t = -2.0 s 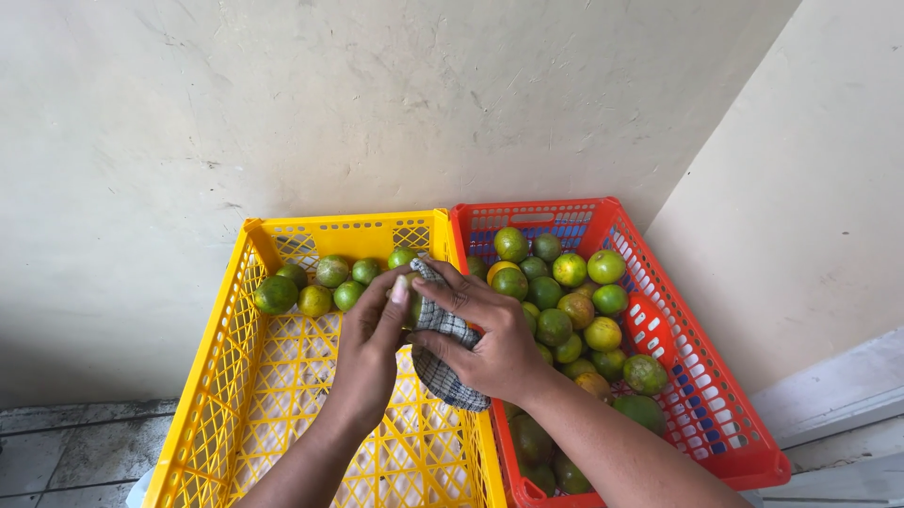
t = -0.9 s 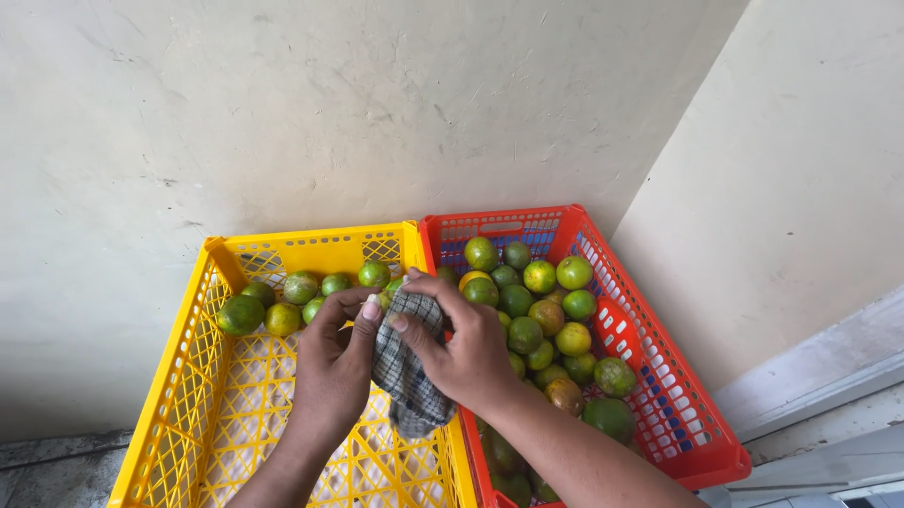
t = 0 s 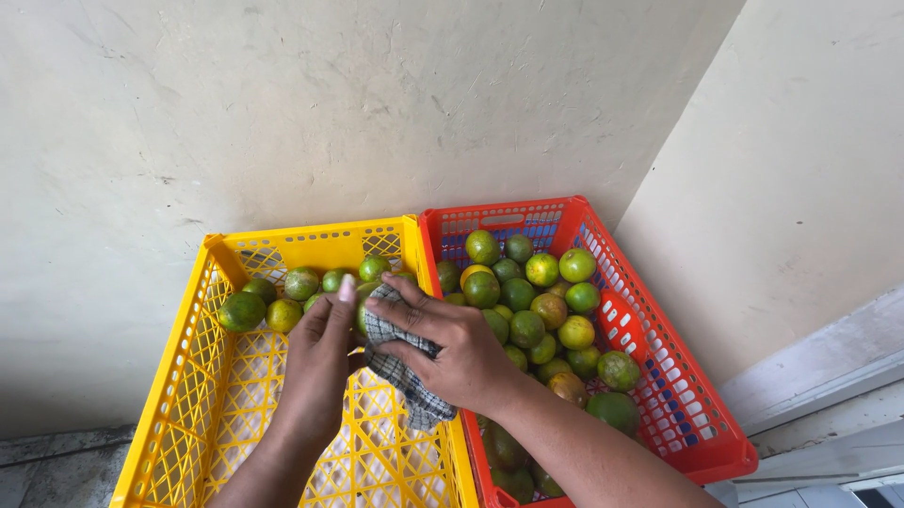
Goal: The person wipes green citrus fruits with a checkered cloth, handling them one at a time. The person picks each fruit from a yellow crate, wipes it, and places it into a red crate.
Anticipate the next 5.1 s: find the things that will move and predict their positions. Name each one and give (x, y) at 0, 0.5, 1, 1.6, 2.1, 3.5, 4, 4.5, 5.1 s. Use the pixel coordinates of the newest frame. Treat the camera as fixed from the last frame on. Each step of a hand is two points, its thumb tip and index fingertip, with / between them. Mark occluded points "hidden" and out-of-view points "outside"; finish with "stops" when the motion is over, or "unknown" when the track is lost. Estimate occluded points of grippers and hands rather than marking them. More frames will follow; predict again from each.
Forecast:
yellow-green citrus fruit: (370, 313) (387, 297) (374, 294) (382, 294) (379, 307) (388, 302) (389, 296) (384, 310) (391, 295)
left hand: (350, 285)/(369, 304) (388, 311)/(392, 271) (367, 296)/(384, 270) (375, 297)/(387, 275) (353, 282)/(370, 304) (373, 292)/(398, 277) (384, 298)/(382, 282) (347, 288)/(388, 294) (362, 289)/(372, 280)
right hand: (380, 348)/(372, 300) (398, 328)/(404, 268) (389, 347)/(383, 297) (391, 335)/(397, 277) (382, 354)/(382, 296) (392, 349)/(403, 279) (399, 338)/(404, 277) (389, 354)/(398, 282) (410, 329)/(391, 280)

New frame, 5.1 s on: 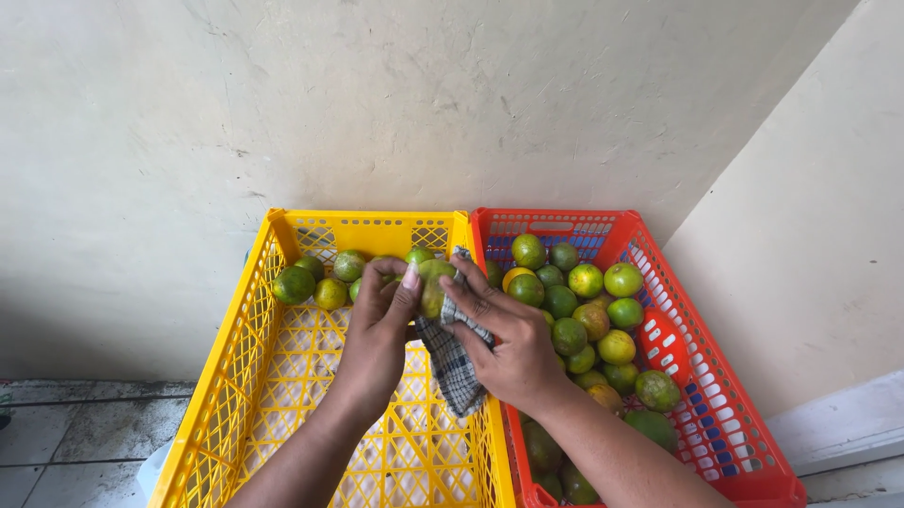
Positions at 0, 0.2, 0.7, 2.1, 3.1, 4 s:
left hand: (407, 279)/(415, 272) (425, 289)/(444, 268) (409, 277)/(432, 273) (439, 299)/(437, 254) (418, 289)/(437, 274) (440, 295)/(459, 265)
right hand: (450, 324)/(440, 273) (435, 337)/(442, 279) (439, 330)/(448, 270) (442, 334)/(449, 263) (443, 330)/(450, 258) (453, 327)/(464, 264)

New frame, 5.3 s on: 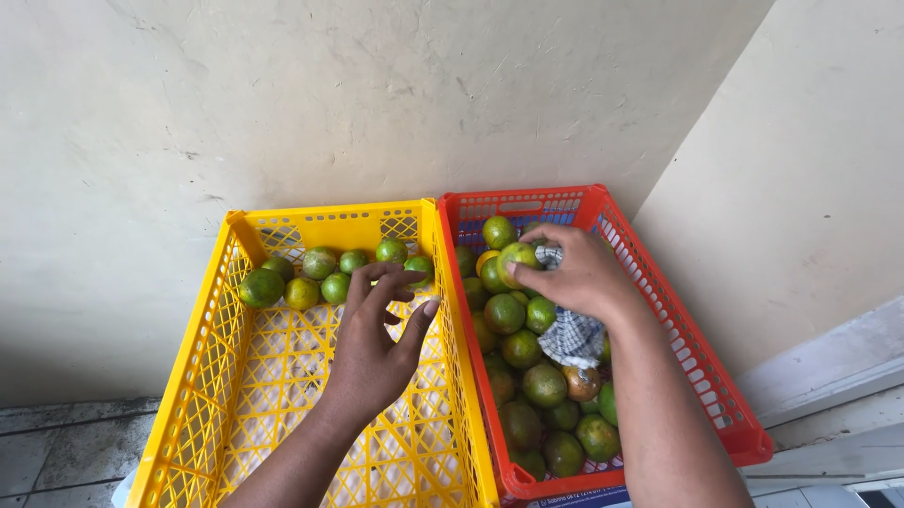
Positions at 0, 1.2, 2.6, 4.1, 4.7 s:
checkered cloth: (568, 322) (482, 323) (472, 274) (472, 284) (435, 315)
large dark green citrus fruit: (261, 288) (261, 288) (263, 288) (410, 299) (414, 300)
left hand: (435, 301)/(425, 278) (462, 324)/(445, 294) (333, 310)/(288, 284) (402, 275)/(411, 278) (410, 291)/(424, 297)
right hand: (504, 270)/(519, 243) (478, 318)/(450, 261) (481, 295)/(469, 281) (474, 275)/(459, 258) (444, 280)/(422, 258)

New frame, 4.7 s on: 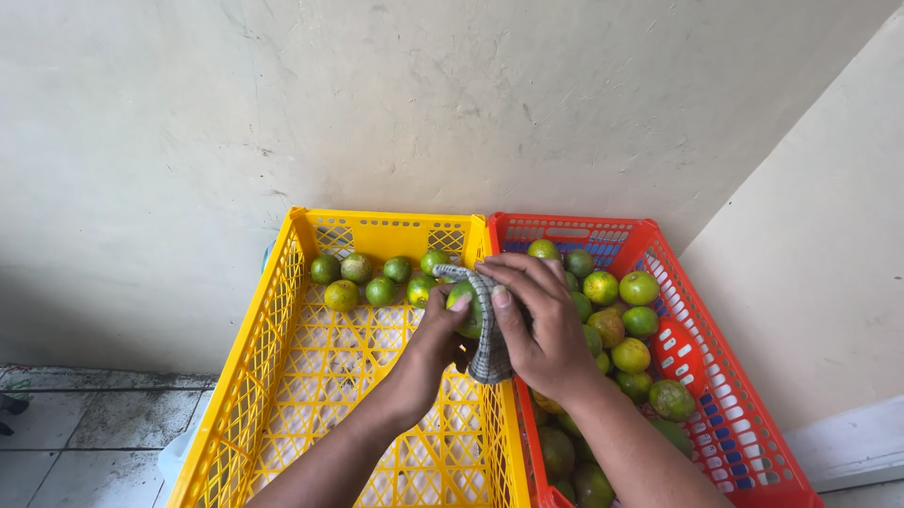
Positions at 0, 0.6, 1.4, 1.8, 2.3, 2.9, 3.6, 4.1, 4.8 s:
checkered cloth: (484, 325) (481, 294) (491, 336) (494, 359) (494, 340) (498, 361) (473, 335) (483, 341) (511, 346)
large dark green citrus fruit: (466, 308) (466, 291) (485, 292) (497, 307) (485, 320) (501, 311) (461, 311) (481, 294) (496, 305)
left hand: (461, 299)/(471, 307) (485, 307)/(466, 266) (477, 312)/(477, 279) (498, 327)/(489, 287) (474, 301)/(477, 334) (489, 318)/(484, 296) (443, 282)/(445, 318) (474, 310)/(480, 286) (494, 338)/(485, 279)
right hand: (498, 292)/(477, 269) (495, 308)/(474, 260) (505, 302)/(494, 268) (529, 292)/(498, 284) (491, 325)/(487, 287) (534, 294)/(504, 290) (449, 344)/(469, 280) (495, 315)/(489, 269) (531, 302)/(500, 256)

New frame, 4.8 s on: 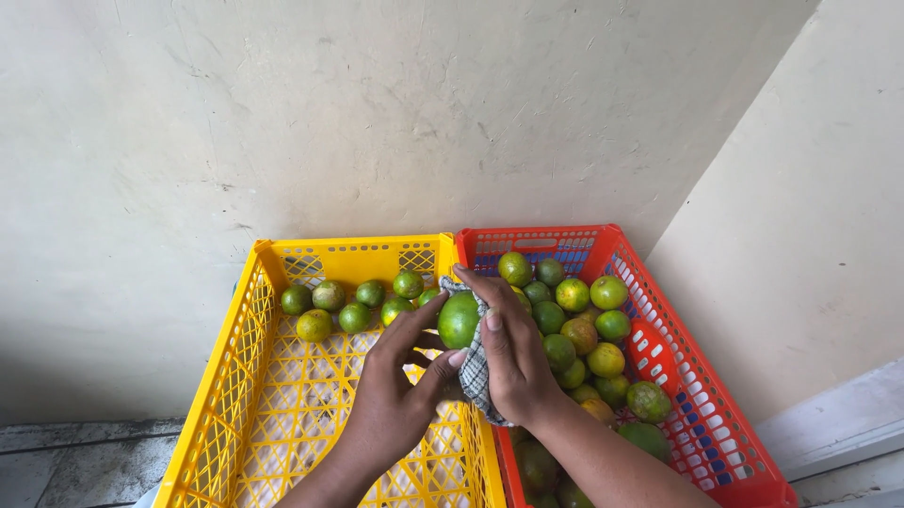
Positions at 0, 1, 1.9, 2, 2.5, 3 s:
checkered cloth: (476, 361) (462, 352) (444, 362) (443, 363) (430, 351) (451, 360)
large dark green citrus fruit: (460, 320) (440, 314) (431, 333) (430, 333) (422, 334) (429, 325)
left hand: (463, 353)/(449, 296) (448, 339)/(442, 288) (403, 307)/(418, 322) (404, 304)/(424, 322) (401, 313)/(433, 334) (431, 341)/(424, 311)
right hand: (491, 316)/(459, 272) (461, 326)/(479, 270) (447, 344)/(430, 297) (446, 347)/(432, 294) (416, 362)/(404, 305) (460, 319)/(433, 289)

